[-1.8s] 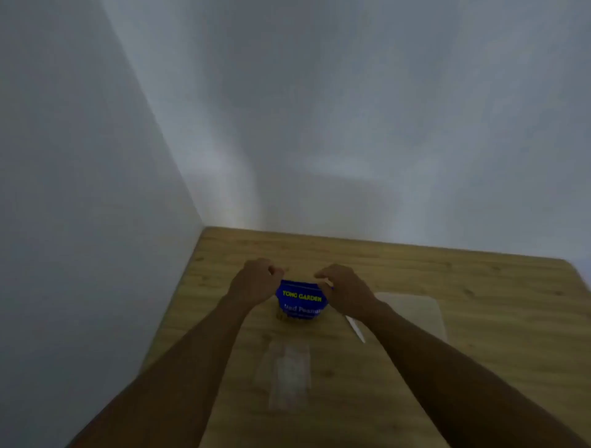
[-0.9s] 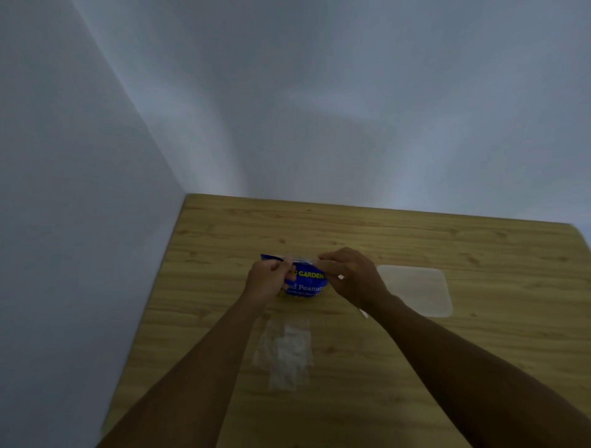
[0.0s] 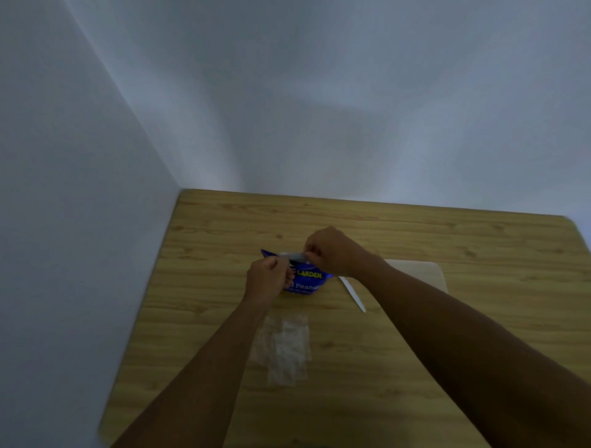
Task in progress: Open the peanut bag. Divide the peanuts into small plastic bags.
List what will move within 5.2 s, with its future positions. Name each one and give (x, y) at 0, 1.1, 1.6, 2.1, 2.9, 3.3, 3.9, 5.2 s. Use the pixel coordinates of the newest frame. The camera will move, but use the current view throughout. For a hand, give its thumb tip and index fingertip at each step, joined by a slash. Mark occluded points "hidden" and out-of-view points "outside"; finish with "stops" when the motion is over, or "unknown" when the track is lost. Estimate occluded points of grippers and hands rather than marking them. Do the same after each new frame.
white plastic spoon: (351, 291) (351, 291) (351, 291) (346, 290) (325, 256) (313, 260) stops
left hand: (282, 262)/(290, 274) (286, 271)/(292, 288) (274, 324)/(281, 335) (280, 306)/(262, 280) (290, 287)/(277, 256) (288, 289)/(276, 260) (283, 318)/(280, 297) (297, 336)/(292, 324)
right hand: (308, 253)/(309, 256) (321, 238)/(323, 242) (350, 304)/(344, 297) (353, 301)/(352, 296) (330, 245)/(339, 250) (315, 258)/(321, 263) (341, 298)/(341, 309) (314, 340)/(314, 340)

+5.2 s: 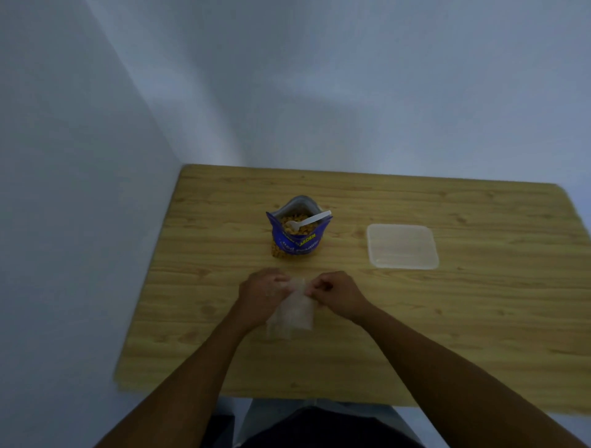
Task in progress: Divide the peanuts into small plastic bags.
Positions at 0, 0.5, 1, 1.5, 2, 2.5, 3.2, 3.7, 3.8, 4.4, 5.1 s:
small clear plastic bag: (298, 308) (321, 291) (327, 286) (325, 283) (323, 281) (323, 280) (313, 270) (303, 262) (302, 261) (304, 258) (268, 239)
left hand: (293, 288)/(288, 280) (310, 263)/(314, 264) (314, 265)/(318, 263) (313, 262)/(317, 262) (311, 259)/(314, 260) (305, 259)/(307, 266) (320, 285)/(317, 252) (314, 275)/(310, 253) (311, 274)/(305, 253) (318, 270)/(315, 242) (281, 247)/(272, 229)
right hand: (309, 293)/(309, 294) (326, 271)/(319, 260) (328, 264)/(323, 253) (325, 259)/(321, 250) (322, 258)/(321, 254) (322, 263)/(322, 260) (318, 263)/(310, 265) (315, 258)/(303, 260) (313, 259)/(304, 257) (312, 262)/(307, 258) (313, 216)/(315, 216)

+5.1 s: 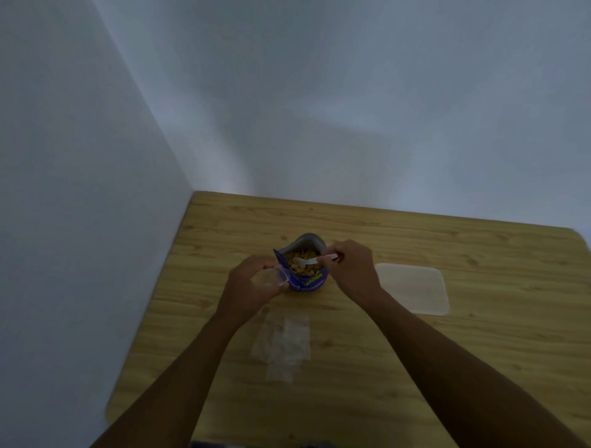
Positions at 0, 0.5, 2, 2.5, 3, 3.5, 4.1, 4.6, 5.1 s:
white plastic spoon: (318, 260) (313, 257) (330, 233) (312, 231) (334, 237) (330, 251) (317, 256) (335, 251) (338, 231)
small clear plastic bag: (273, 278) (266, 268) (298, 247) (298, 244) (281, 249) (278, 259) (267, 256) (269, 251) (293, 247)
left hand: (286, 287)/(278, 269) (279, 285)/(279, 264) (308, 257)/(300, 240) (306, 250)/(299, 237) (287, 258)/(280, 243) (288, 270)/(284, 254) (285, 269)/(283, 255) (285, 264)/(281, 253) (306, 258)/(297, 244)
right hand: (321, 257)/(322, 256) (317, 247)/(315, 257) (345, 221)/(342, 226) (318, 220)/(316, 223) (345, 224)/(343, 226) (337, 240)/(334, 245) (324, 244)/(323, 248) (356, 244)/(352, 249) (359, 220)/(355, 226)

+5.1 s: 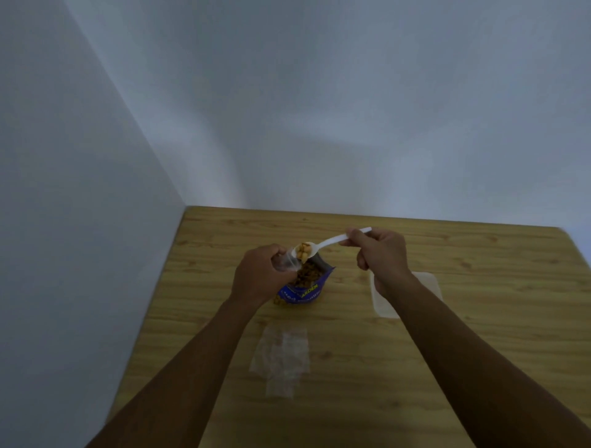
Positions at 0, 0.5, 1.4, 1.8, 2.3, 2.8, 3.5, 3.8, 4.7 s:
white plastic spoon: (331, 241) (309, 243) (314, 273) (325, 270) stops
small clear plastic bag: (286, 262) (294, 260) (276, 271) (302, 292) (336, 316) (359, 381) (351, 391) stops
small clear plastic bag: hidden hidden hidden hidden hidden hidden hidden (290, 349) (301, 346)
left hand: (300, 270)/(291, 256) (304, 264)/(295, 260) (292, 273)/(283, 271) (319, 297)/(301, 288) (316, 284)/(324, 294) (338, 360)/(341, 357) (282, 351)/(281, 342) (279, 366)/(276, 346) (294, 326)/(294, 326)
right hand: (351, 230)/(348, 236) (314, 230)/(313, 238) (329, 258)/(332, 254) (326, 281)/(324, 286) (344, 291)/(342, 293) (365, 358)/(366, 363) (322, 352)/(320, 348) (291, 356)/(308, 353) (313, 353)/(309, 347)

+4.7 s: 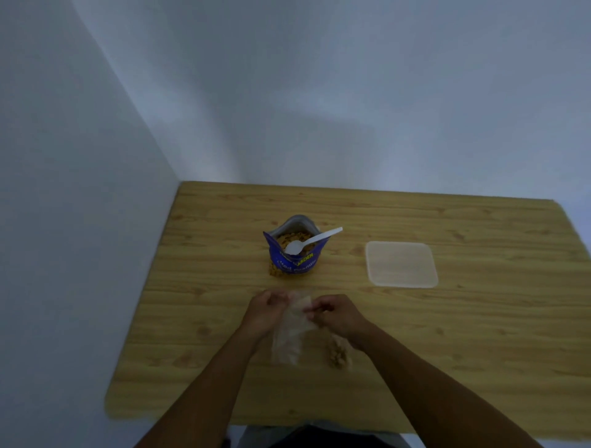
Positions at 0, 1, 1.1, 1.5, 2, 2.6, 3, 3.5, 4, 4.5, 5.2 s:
small clear plastic bag: (297, 312) (309, 276) (310, 274) (309, 274) (315, 263) (312, 254) (311, 255) (303, 253) (295, 249) (291, 244) (265, 237)
left hand: (291, 294)/(290, 294) (313, 260)/(313, 260) (314, 261)/(314, 261) (316, 260)/(315, 258) (314, 250)/(320, 262) (332, 270)/(318, 230) (324, 268)/(318, 237) (317, 263)/(311, 235) (310, 260)/(306, 237) (308, 254)/(303, 236) (277, 244)/(268, 222)
right hand: (309, 319)/(305, 313) (326, 255)/(326, 267) (326, 256)/(325, 270) (326, 263)/(327, 272) (320, 253)/(324, 265) (327, 250)/(327, 257) (324, 255)/(327, 259) (314, 251)/(325, 258) (308, 251)/(311, 250) (297, 245)/(293, 248) (326, 225)/(327, 227)

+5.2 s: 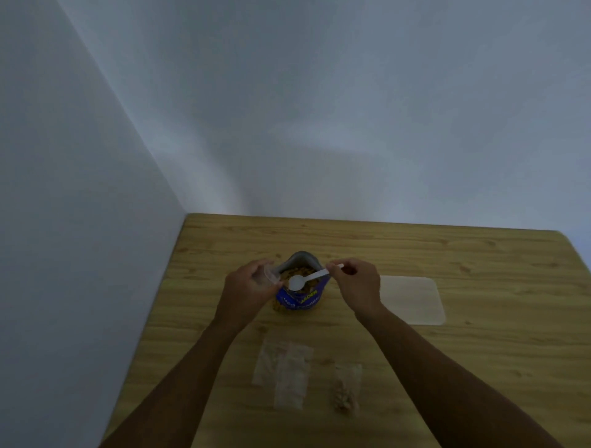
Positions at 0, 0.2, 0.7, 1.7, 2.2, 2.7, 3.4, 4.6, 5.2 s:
white plastic spoon: (315, 275) (311, 267) (309, 271) (310, 271) (324, 257) (305, 251) (315, 240) (317, 238) (312, 275)
small clear plastic bag: (268, 275) (270, 278) (267, 286) (264, 280) (274, 271) (287, 268) (279, 267) (272, 269) (269, 278)
left hand: (281, 283)/(272, 260) (283, 288)/(274, 270) (279, 296)/(275, 267) (275, 287)/(268, 263) (286, 279)/(278, 258) (302, 273)/(295, 256) (289, 272)/(276, 277) (281, 281)/(278, 273) (269, 289)/(261, 288)
right hand: (329, 263)/(330, 263) (322, 254)/(322, 253) (318, 259)/(315, 263) (329, 261)/(327, 264) (353, 251)/(352, 253) (314, 237)/(313, 239) (336, 221)/(333, 220) (341, 224)/(338, 222) (327, 259)/(323, 266)

